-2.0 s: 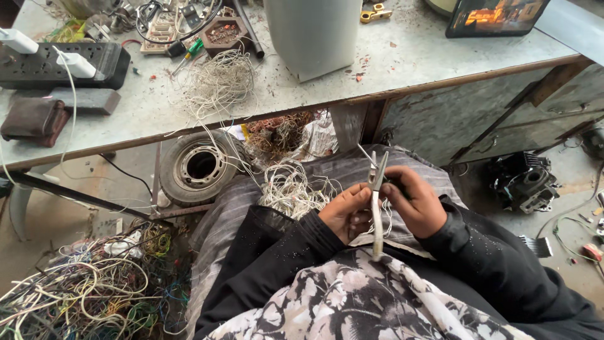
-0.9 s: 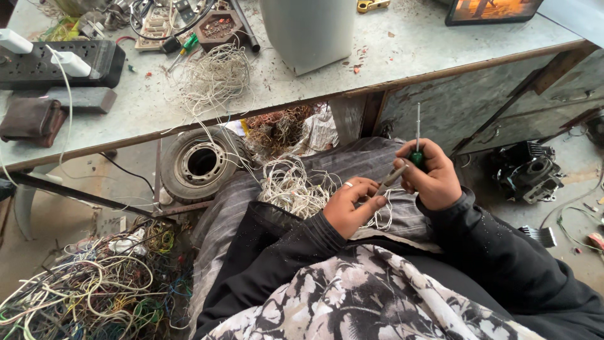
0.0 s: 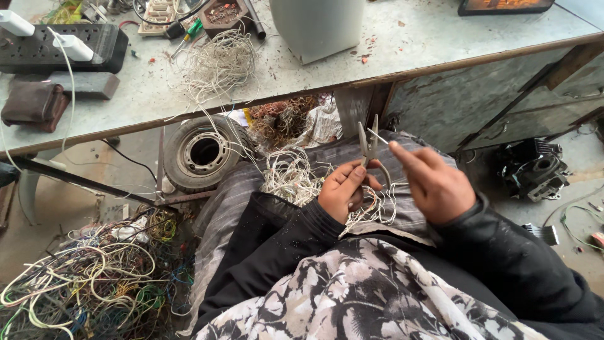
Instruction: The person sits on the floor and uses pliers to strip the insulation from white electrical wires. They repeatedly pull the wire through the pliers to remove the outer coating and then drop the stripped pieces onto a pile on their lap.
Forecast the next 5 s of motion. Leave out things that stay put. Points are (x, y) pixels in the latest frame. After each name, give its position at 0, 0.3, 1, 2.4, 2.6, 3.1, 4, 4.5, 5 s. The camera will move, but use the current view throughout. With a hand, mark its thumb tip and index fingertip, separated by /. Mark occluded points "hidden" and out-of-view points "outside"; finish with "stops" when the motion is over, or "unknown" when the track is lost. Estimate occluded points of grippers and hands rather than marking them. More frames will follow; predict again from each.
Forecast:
metal pliers with pale handles: (368, 158) (370, 158) (369, 164) (385, 193) (366, 169) (357, 166) (372, 183) stops
green-handled screwdriver: (385, 143) (386, 143) (408, 173) (399, 208) (427, 190) (399, 185) (416, 198) (411, 200) (416, 195)
left hand: (358, 167)/(376, 164) (360, 168)/(378, 167) (361, 173)/(374, 166) (376, 182)/(392, 182) (357, 162)/(362, 149) (361, 169)/(357, 153) (362, 174)/(377, 167) (361, 172)/(379, 168) (364, 173)/(382, 171)
right hand: (406, 175)/(391, 146) (409, 179)/(391, 148) (422, 187)/(400, 160) (404, 217)/(400, 196) (438, 208)/(423, 179) (429, 204)/(405, 182) (421, 211)/(406, 192) (413, 213)/(404, 198) (417, 209)/(410, 191)

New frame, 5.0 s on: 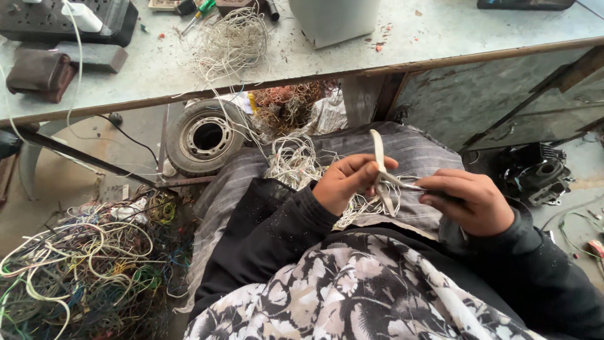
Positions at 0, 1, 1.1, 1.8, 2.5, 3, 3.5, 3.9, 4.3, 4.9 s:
metal pliers with pale handles: (382, 176) (367, 153) (371, 151) (368, 138) (408, 184) (449, 191) (411, 202) (401, 208) (406, 207) (413, 204)
green-handled screwdriver: (427, 191) (432, 135) (434, 118) (386, 18) stops
tangled white electrical wire: (364, 205) (364, 205) (364, 205) (364, 205) (364, 205) (370, 201) (373, 198) (371, 191) (380, 192) (397, 186)
left hand: (373, 166)/(391, 166) (354, 148)/(365, 150) (356, 149)/(365, 149) (359, 147)/(362, 133) (404, 198)/(413, 172) (367, 179)/(372, 170) (358, 187)/(354, 179) (367, 171)/(364, 165) (376, 183)/(375, 178) (389, 196)/(388, 190)
right hand: (424, 206)/(418, 187) (431, 153)/(428, 132) (434, 136)/(430, 109) (372, 151)/(366, 141) (416, 196)/(413, 177) (446, 206)/(446, 188) (412, 215)/(409, 201) (403, 218)/(400, 207) (398, 213)/(400, 205) (400, 211)/(397, 200)

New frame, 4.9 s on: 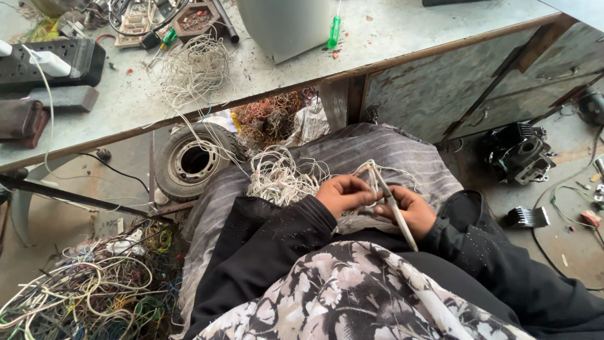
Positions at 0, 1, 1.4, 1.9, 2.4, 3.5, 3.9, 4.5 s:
tangled white electrical wire: (367, 186) (365, 190) (362, 188) (367, 188) (363, 187) (354, 183) stops
left hand: (366, 196)/(365, 191) (356, 185)/(356, 184) (350, 179)/(345, 169) (372, 207)/(375, 190) (369, 199)/(370, 189) (352, 176)/(355, 170) (345, 170)/(349, 166) (348, 176)/(352, 170)
right hand: (380, 210)/(376, 199) (379, 210)/(378, 206) (379, 209)/(379, 210) (383, 199)/(376, 197) (381, 203)/(369, 197) (384, 207)/(368, 203) (385, 210)/(368, 208) (391, 199)/(369, 207)

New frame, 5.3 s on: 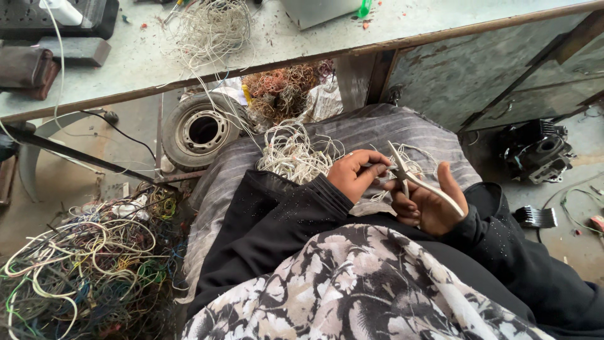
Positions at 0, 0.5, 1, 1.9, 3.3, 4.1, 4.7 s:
metal pliers with pale handles: (406, 178) (405, 186) (397, 179) (411, 177) (370, 178) (371, 176) (374, 179)
tangled white electrical wire: (387, 170) (392, 173) (393, 175) (363, 157) (353, 155) (360, 154) (368, 157)
left hand: (382, 168)/(388, 164) (381, 177)/(385, 172) (386, 183)/(386, 175) (349, 146)/(348, 139) (349, 146)/(351, 134) (359, 164)/(367, 158) (371, 169)/(371, 161)
right hand: (448, 160)/(385, 187) (415, 194)/(386, 195) (402, 189)/(386, 193) (406, 183)/(396, 185) (375, 193)/(364, 186) (378, 189)/(368, 178) (377, 190)/(368, 168)

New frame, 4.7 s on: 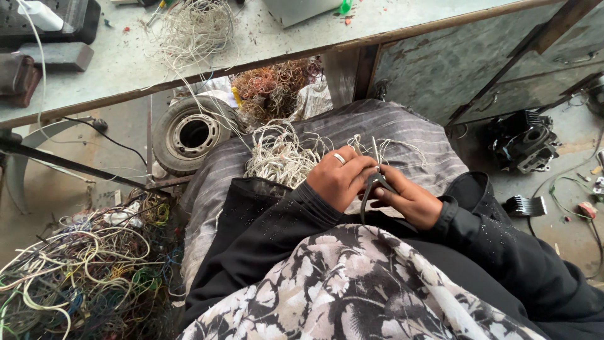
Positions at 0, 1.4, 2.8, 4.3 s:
metal pliers with pale handles: (376, 179) (377, 187) (382, 182) (410, 163)
tangled white electrical wire: (370, 159) (368, 159) (367, 162) (352, 177)
left hand: (374, 170)/(373, 163) (371, 168)/(370, 162) (366, 166)/(367, 162) (348, 50)/(360, 37)
right hand: (379, 191)/(368, 169) (382, 194)/(369, 168) (388, 197)/(384, 183) (415, 176)/(402, 166)

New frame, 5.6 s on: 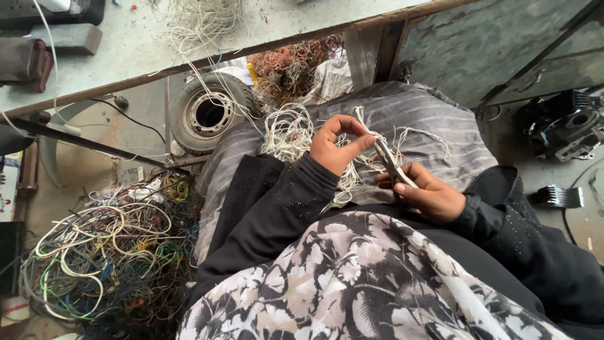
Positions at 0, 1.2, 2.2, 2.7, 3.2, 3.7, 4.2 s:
tangled white electrical wire: (366, 144) (375, 148) (377, 149) (369, 142) (377, 143) (378, 147) (380, 152)
left hand: (371, 140)/(360, 129) (382, 158)/(384, 153) (374, 148)/(374, 136) (367, 141)/(365, 128) (371, 143)/(374, 135) (378, 155)/(374, 145) (381, 165)/(373, 147)
right hand: (401, 186)/(389, 177) (404, 173)/(402, 172) (402, 176)/(396, 171) (398, 184)/(392, 173) (401, 188)/(397, 178) (401, 190)/(401, 175) (400, 193)/(401, 182)

